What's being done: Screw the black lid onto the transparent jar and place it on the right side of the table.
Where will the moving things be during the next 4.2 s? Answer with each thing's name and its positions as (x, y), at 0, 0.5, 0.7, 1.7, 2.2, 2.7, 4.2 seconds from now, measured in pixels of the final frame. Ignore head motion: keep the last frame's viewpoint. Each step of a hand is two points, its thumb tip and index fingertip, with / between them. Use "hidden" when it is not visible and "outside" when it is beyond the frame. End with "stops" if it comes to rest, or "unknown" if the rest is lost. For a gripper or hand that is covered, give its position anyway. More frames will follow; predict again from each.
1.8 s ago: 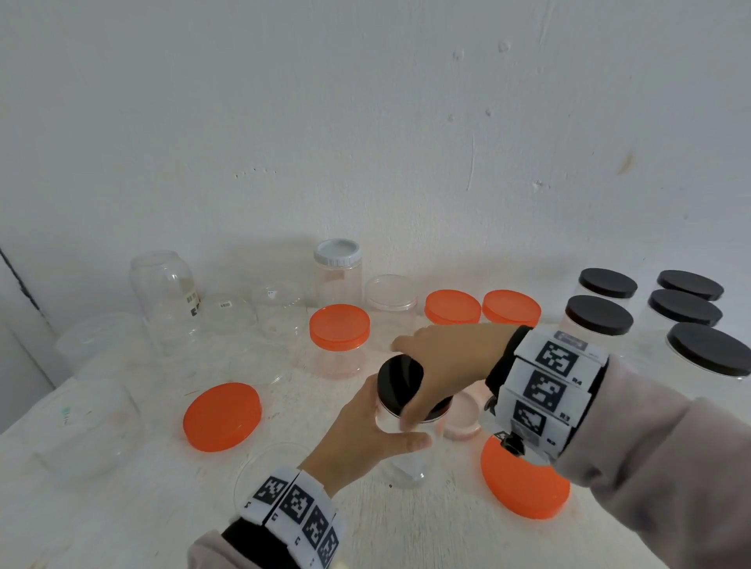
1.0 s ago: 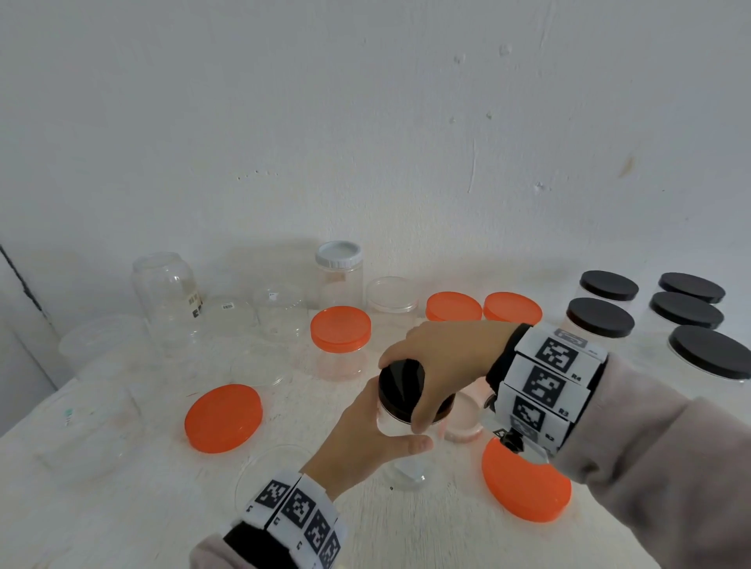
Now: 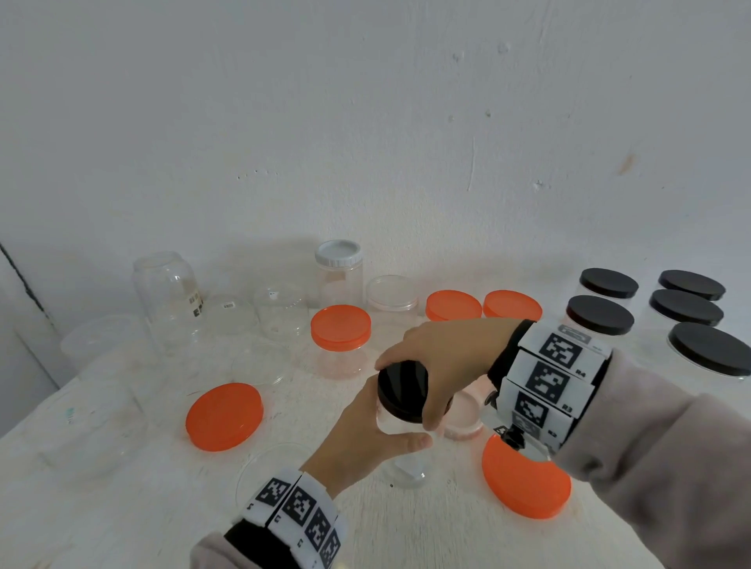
black lid: (414, 392) (414, 392) (415, 389) (415, 392) (416, 395) (413, 392) (673, 372)
tall transparent jar: (408, 443) (409, 444) (410, 443) (409, 444) (410, 446) (409, 446) (644, 416)
left hand: (435, 439)/(408, 375) (435, 440)/(407, 373) (435, 440)/(408, 373) (436, 439)/(407, 375) (437, 442)/(407, 374) (437, 440)/(409, 372) (331, 491)/(307, 414)
right hand: (415, 423)/(371, 364) (413, 426)/(371, 363) (387, 422)/(404, 373) (398, 425)/(381, 369) (412, 425)/(373, 363) (384, 414)/(389, 363) (629, 386)/(659, 343)

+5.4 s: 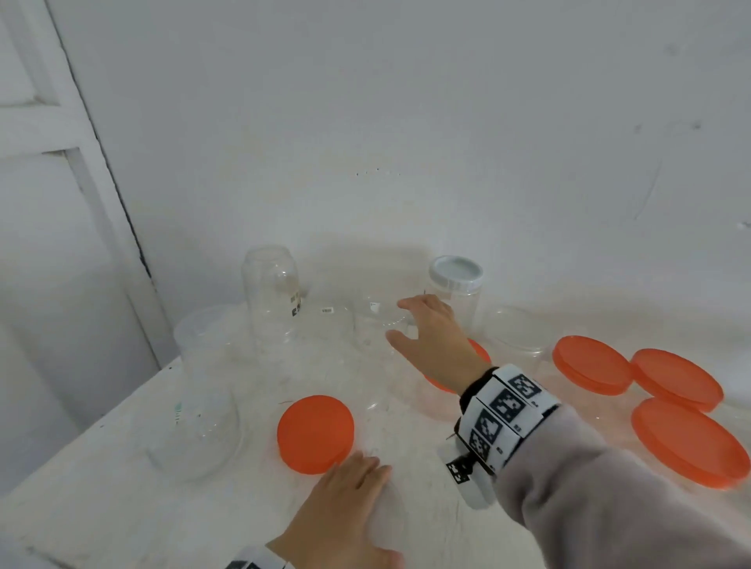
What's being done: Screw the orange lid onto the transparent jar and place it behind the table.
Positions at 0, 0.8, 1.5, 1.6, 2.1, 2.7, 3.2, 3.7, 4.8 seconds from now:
orange lid: outside outside outside outside outside outside (542, 530) (424, 411) (495, 455)
wide transparent jar: (383, 325) (383, 321) (501, 368) (543, 397) outside outside (735, 548) (520, 483) (521, 524)
left hand: (405, 551)/(393, 453) (389, 528)/(376, 445) (393, 530)/(373, 443) (399, 531)/(377, 443) outside/(599, 507) outside outside/(575, 513) (479, 449)/(437, 392) (544, 539)/(475, 396)
right hand: (389, 331)/(397, 303) (359, 332)/(390, 288) (518, 380)/(508, 326) (573, 410)/(549, 374) outside outside outside (519, 536)/(537, 469) (531, 550)/(539, 427)

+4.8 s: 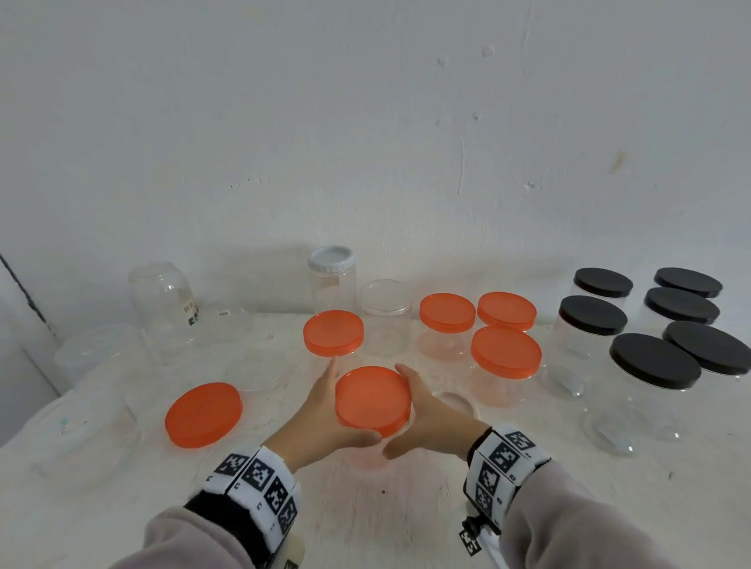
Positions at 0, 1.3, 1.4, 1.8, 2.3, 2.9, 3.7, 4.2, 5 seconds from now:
left hand: (386, 440)/(338, 351) (382, 459)/(362, 399) (381, 456)/(358, 397) (384, 457)/(359, 394) (383, 455)/(353, 387) (384, 454)/(357, 384) (384, 457)/(358, 387) (386, 458)/(361, 392) (385, 456)/(356, 389)
right hand: (383, 454)/(394, 365) (356, 443)/(336, 378) (340, 437)/(347, 376) (354, 444)/(337, 376) (357, 442)/(334, 377) (343, 438)/(347, 377) (358, 446)/(335, 372) (354, 438)/(344, 371) (335, 433)/(346, 378)

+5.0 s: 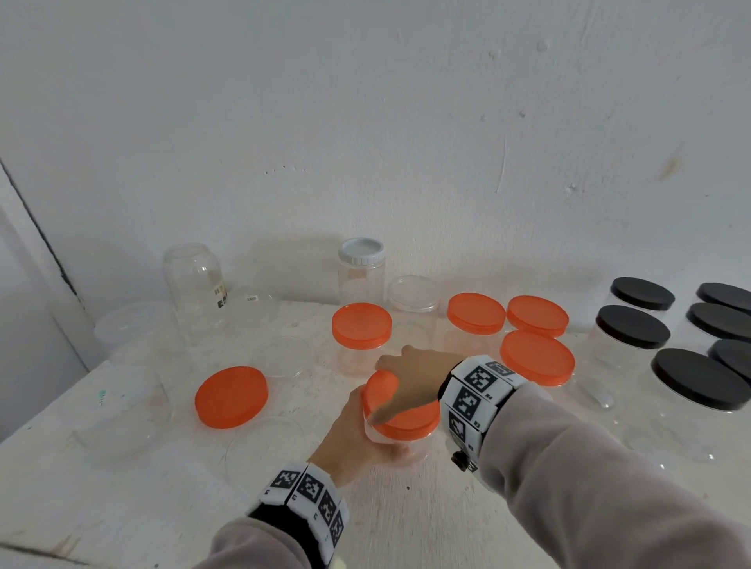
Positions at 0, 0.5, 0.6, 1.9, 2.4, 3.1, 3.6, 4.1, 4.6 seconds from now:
orange lid: (401, 404) (401, 404) (402, 405) (402, 407) (403, 408) (400, 400) (399, 401) (404, 391) (424, 355)
wide transparent jar: (400, 440) (400, 441) (401, 441) (401, 443) (402, 443) (398, 438) (400, 438) (406, 427) (424, 387)
left hand: (414, 453)/(385, 383) (412, 452)/(386, 383) (413, 454)/(388, 384) (410, 452)/(376, 381) (413, 453)/(378, 382) (411, 452)/(381, 381) (260, 389)/(251, 348) (165, 404)/(139, 364) (157, 410)/(136, 363)
right hand: (366, 427)/(375, 372) (369, 427)/(376, 371) (370, 429)/(379, 367) (397, 446)/(364, 372) (388, 443)/(371, 368) (369, 421)/(390, 362) (369, 425)/(392, 364) (381, 423)/(399, 354) (381, 367)/(390, 319)

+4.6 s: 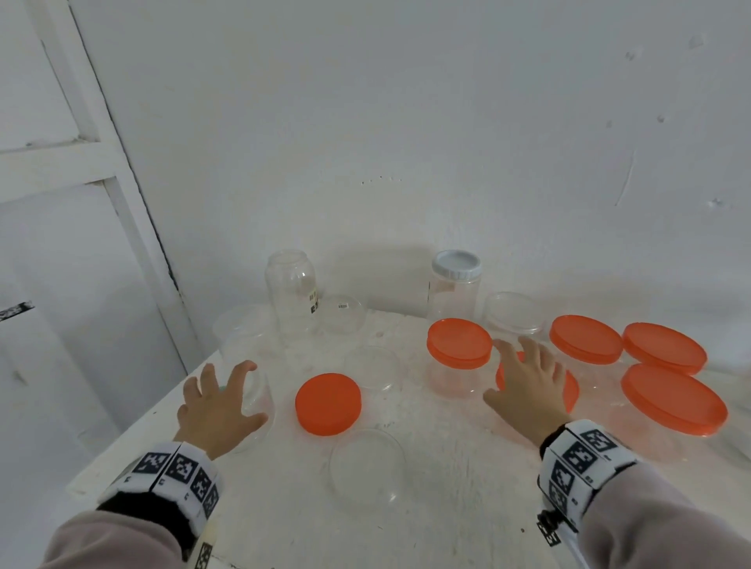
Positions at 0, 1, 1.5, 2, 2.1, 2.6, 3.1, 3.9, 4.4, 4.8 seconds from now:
orange lid: (327, 404) (324, 399) (415, 404) (495, 411) (519, 408) (572, 416) (549, 431) (510, 453) stops
wide transparent jar: (235, 405) (232, 405) (240, 402) (390, 402) (425, 404) (495, 433) (515, 467) (520, 496) (515, 494) (520, 498)
left hand: (266, 410)/(248, 362) (267, 407)/(236, 356) (276, 409)/(226, 363) (382, 383)/(358, 360) (419, 396)/(387, 376) (503, 448)/(437, 401) (510, 511)/(476, 413) (526, 521)/(485, 417) (517, 515)/(480, 417) (523, 516)/(499, 430)
right hand: (486, 391)/(495, 339) (312, 431)/(315, 364) (398, 440)/(411, 357) (485, 438)/(478, 358) (513, 434)/(501, 354) (564, 445)/(547, 358) (543, 471)/(520, 367) (523, 500)/(465, 403) (495, 498)/(479, 400) (512, 506)/(467, 409)

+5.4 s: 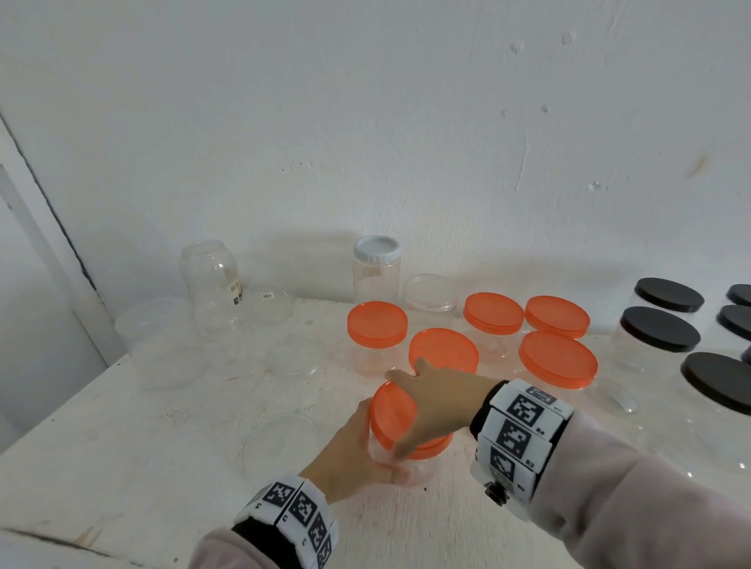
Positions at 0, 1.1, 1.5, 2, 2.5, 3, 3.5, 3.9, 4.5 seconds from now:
orange lid: (411, 420) (411, 422) (411, 423) (411, 420) (410, 417) (409, 419) (407, 416) (406, 409) (406, 404)
wide transparent jar: (407, 456) (406, 458) (407, 459) (406, 458) (407, 457) (406, 459) (405, 457) (399, 448) (396, 437)
left hand: (415, 477)/(392, 394) (417, 476)/(389, 392) (419, 476)/(392, 393) (420, 477)/(390, 393) (420, 478)/(389, 395) (419, 477)/(388, 395) (419, 475)/(389, 392) (310, 377)/(308, 339) (184, 332)/(158, 302)
right hand: (389, 462)/(382, 375) (398, 468)/(384, 376) (396, 463)/(380, 380) (382, 456)/(388, 375) (375, 450)/(384, 376) (376, 448)/(382, 375) (373, 440)/(382, 372) (371, 437)/(385, 365) (362, 425)/(368, 366)

